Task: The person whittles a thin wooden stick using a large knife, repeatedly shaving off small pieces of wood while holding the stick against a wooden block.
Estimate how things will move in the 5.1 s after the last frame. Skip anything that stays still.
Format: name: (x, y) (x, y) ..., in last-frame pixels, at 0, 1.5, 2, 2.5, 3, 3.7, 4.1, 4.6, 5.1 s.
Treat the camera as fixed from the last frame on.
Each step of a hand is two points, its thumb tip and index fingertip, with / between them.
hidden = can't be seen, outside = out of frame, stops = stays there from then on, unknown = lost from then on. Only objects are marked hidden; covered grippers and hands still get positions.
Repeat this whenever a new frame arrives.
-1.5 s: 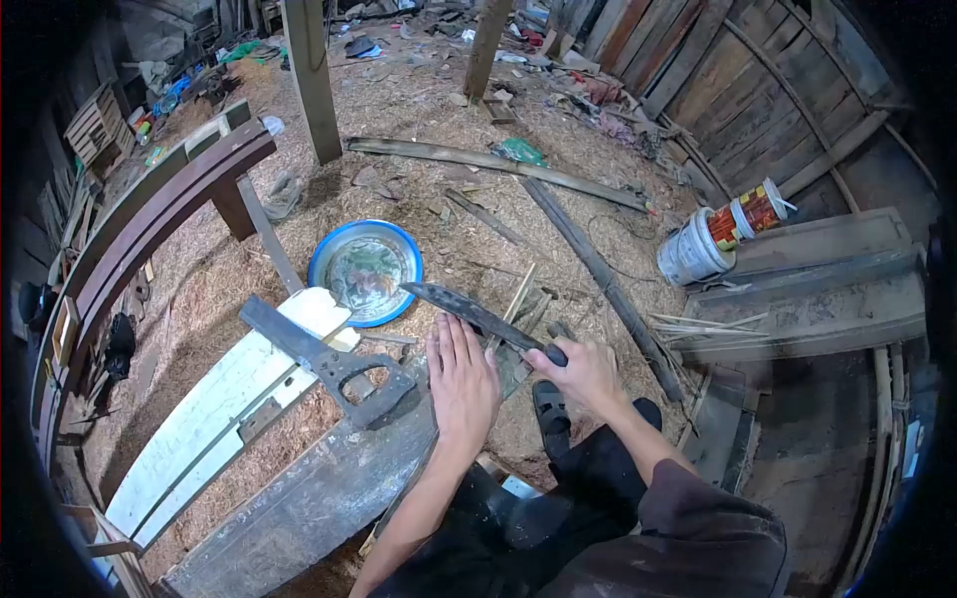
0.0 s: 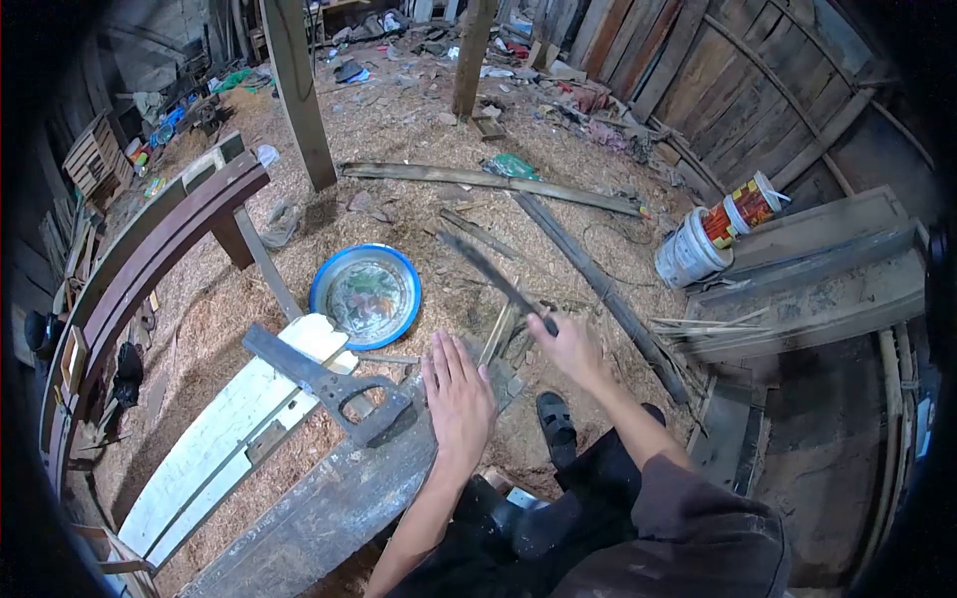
large dark knife: (501, 283) (548, 349) (586, 340) (587, 335) (528, 351) (499, 377) (504, 379) (528, 317) (495, 338)
thin wooden stick: hidden (451, 437) (464, 368) (472, 369) (466, 394) (485, 367) (500, 362) (514, 351) (515, 331)
right hand: (531, 318)/(549, 331) (576, 410)/(577, 419) (608, 399)/(605, 403) (609, 395)/(608, 403) (562, 410)/(571, 421) (537, 429)/(556, 424) (546, 417)/(569, 410) (558, 359)/(578, 366) (530, 386)/(552, 390)

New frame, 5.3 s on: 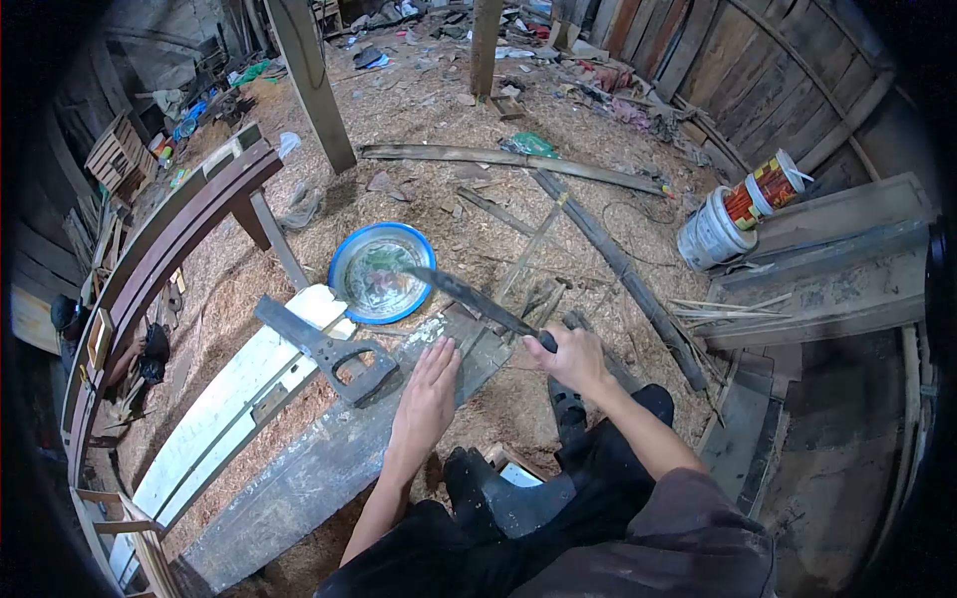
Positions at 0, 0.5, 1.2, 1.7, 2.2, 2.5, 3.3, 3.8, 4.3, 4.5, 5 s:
large dark knife: (484, 306) (474, 335) (480, 332) (533, 256) (523, 269) (551, 243) (566, 232) (514, 291) (510, 304) (493, 316) (498, 326)
thin wooden stick: (493, 303) (496, 303) (504, 293) (501, 302) (509, 288) (506, 293) (504, 292) (499, 318) (486, 332) (481, 334) (483, 339)
left hand: (447, 382)/(456, 353) (446, 381)/(456, 353) (452, 377)/(461, 349) (454, 379)/(464, 349) (456, 376)/(465, 346) (456, 377)/(465, 346) (455, 372)/(461, 343) (456, 370)/(459, 343) (430, 406)/(433, 377) (431, 409)/(436, 380) (454, 377)/(453, 346)
right hand: (527, 340)/(554, 348) (522, 365)/(548, 362) (528, 357)/(561, 361) (555, 301)/(566, 332) (545, 314)/(558, 332) (569, 287)/(577, 315) (577, 276)/(579, 296) (540, 341)/(553, 355) (543, 352)/(562, 362) (530, 362)/(554, 371) (537, 369)/(558, 378)

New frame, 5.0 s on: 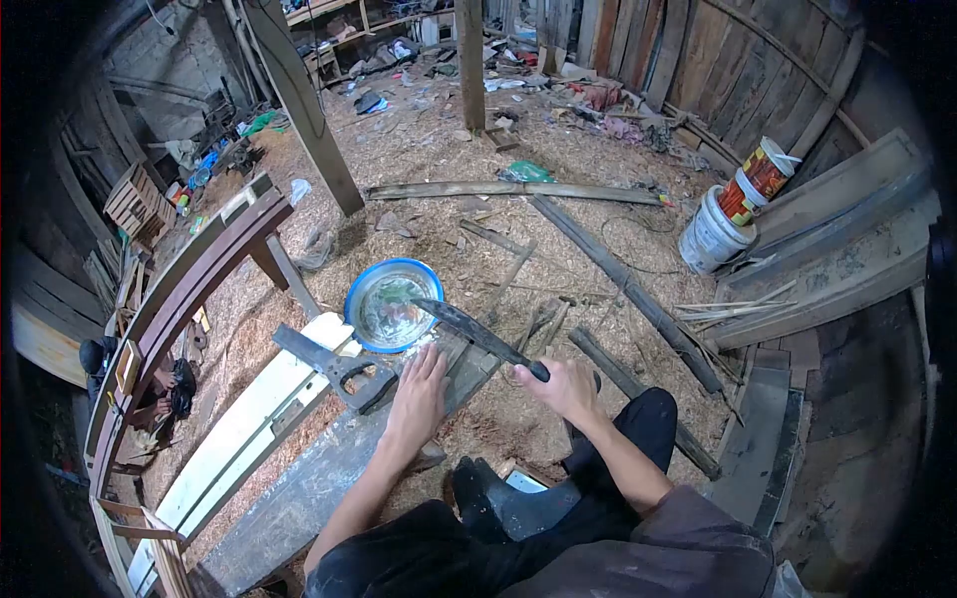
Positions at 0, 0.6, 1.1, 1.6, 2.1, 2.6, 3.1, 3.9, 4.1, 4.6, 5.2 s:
large dark knife: (481, 335) (478, 339) (484, 330) (490, 328) (488, 327) (477, 318) (482, 318) (512, 289) (502, 311) (513, 263) (497, 293)
thin wooden stick: (468, 347) (473, 342) (458, 342) (455, 343) (462, 333) (463, 331) (458, 333) (462, 333) stops
left hand: (444, 382)/(442, 355) (462, 367)/(457, 337) (441, 374)/(444, 337) (443, 370)/(450, 335) (444, 375)/(461, 336) stops
right hand: (517, 370)/(544, 380) (513, 377)/(539, 384) (518, 369)/(547, 377) (521, 368)/(550, 377) (523, 366)/(551, 376) (509, 358)/(539, 367) (514, 348)/(547, 354) (542, 320)/(567, 326) (539, 333)/(570, 336) (541, 296)/(565, 311) (532, 317)/(551, 318)

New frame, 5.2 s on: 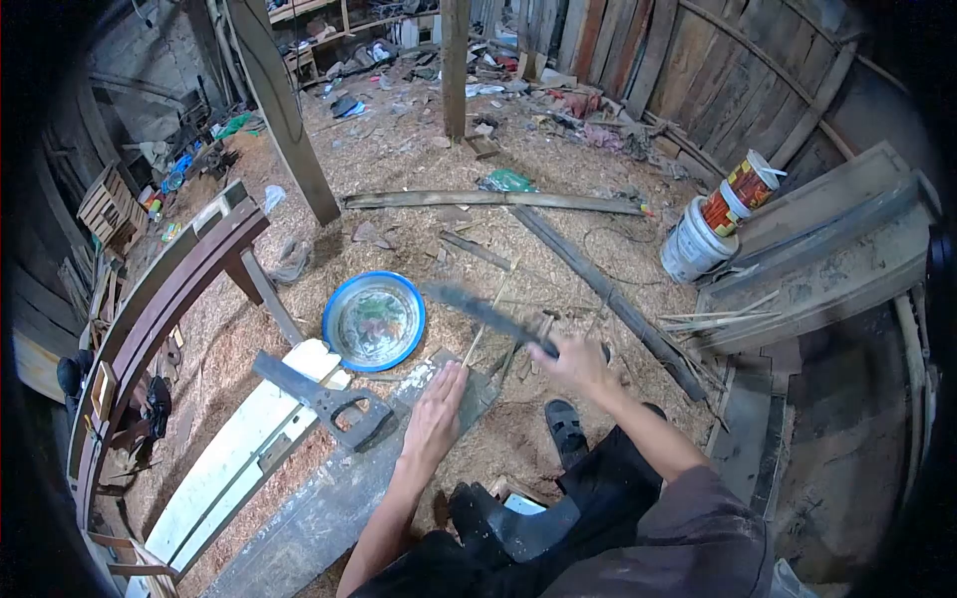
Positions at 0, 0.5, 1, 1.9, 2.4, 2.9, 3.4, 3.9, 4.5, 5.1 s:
large dark knife: (495, 320) (499, 330) (538, 262) (493, 342) (495, 373) (512, 362) (478, 362) (485, 322) (478, 338) (485, 323)
thin wooden stick: (465, 360) (465, 358) (467, 362) (456, 380) (440, 442) (463, 389) (448, 387) stops
left hand: (447, 410)/(461, 367) (447, 406)/(462, 367) (450, 410)/(466, 368) (447, 421)/(452, 386) (448, 443)/(445, 413) (472, 404)/(482, 367) (464, 407)/(464, 372) (493, 431)/(463, 371) (487, 417)/(464, 368) (491, 416)/(465, 370)
right hand: (534, 346)/(550, 344) (539, 351)/(565, 346) (555, 300)/(569, 313) (529, 377)/(555, 379) (535, 410)/(561, 414) (548, 404)/(564, 411) (520, 396)/(550, 397) (518, 356)/(543, 360) stops

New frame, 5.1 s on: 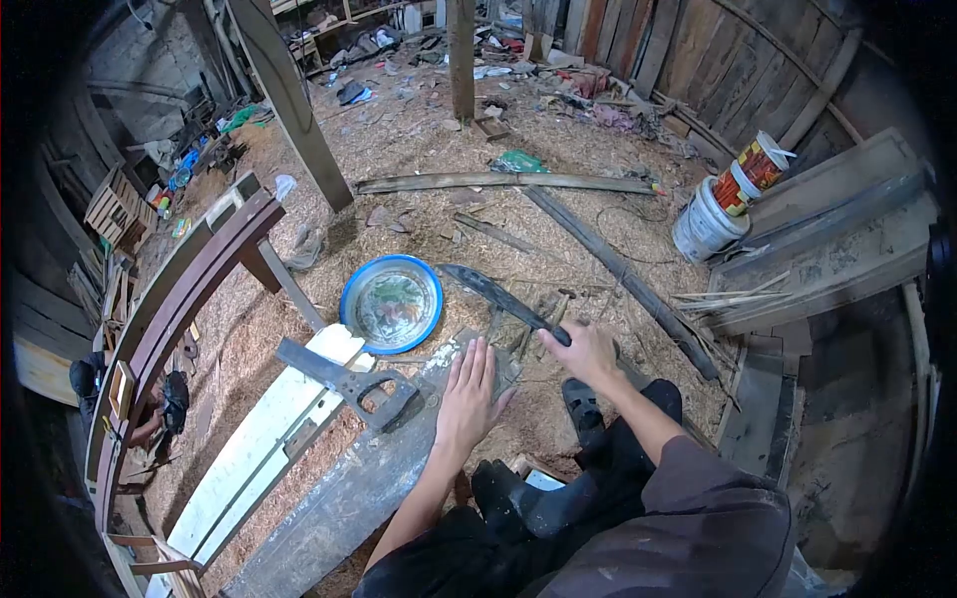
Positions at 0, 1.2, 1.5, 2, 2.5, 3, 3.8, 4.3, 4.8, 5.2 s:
large dark knife: (507, 302) (499, 315) (502, 280) (489, 318) (489, 293) (475, 310) (471, 324) (468, 319) (489, 318) (504, 305)
right hand: (539, 338)/(564, 343) (531, 345)/(555, 353) (532, 313)/(554, 327) (523, 343)/(556, 344) (518, 313)/(554, 322) (510, 339)/(542, 348) (508, 344)/(548, 348) (505, 344)/(544, 347) (519, 348)/(553, 360) (532, 342)/(559, 353)

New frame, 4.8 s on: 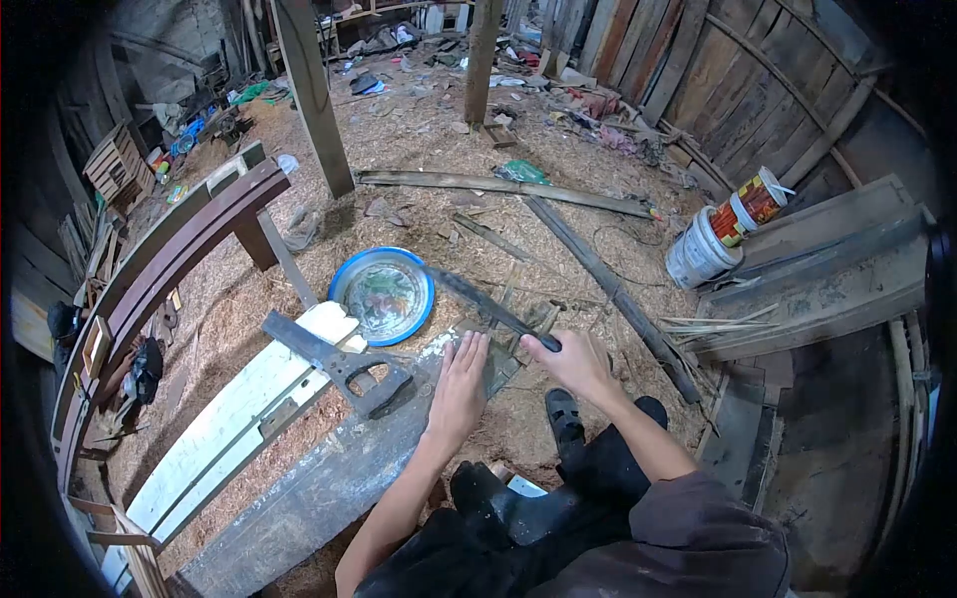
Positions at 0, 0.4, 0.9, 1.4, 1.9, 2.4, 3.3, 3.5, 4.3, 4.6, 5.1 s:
large dark knife: (495, 309) (510, 299) (503, 315) (500, 314) (490, 328) (494, 307) (493, 309) (483, 325) (501, 307) (491, 319) (501, 301)
right hand: (524, 341)/(554, 359) (536, 337)/(559, 353) (535, 352)/(560, 367) (538, 347)/(560, 363) (528, 360)/(556, 368) (529, 343)/(553, 356) (529, 350)/(553, 361) (526, 358)/(550, 365) (534, 339)/(555, 348) (527, 349)/(553, 357) (532, 340)/(554, 353)

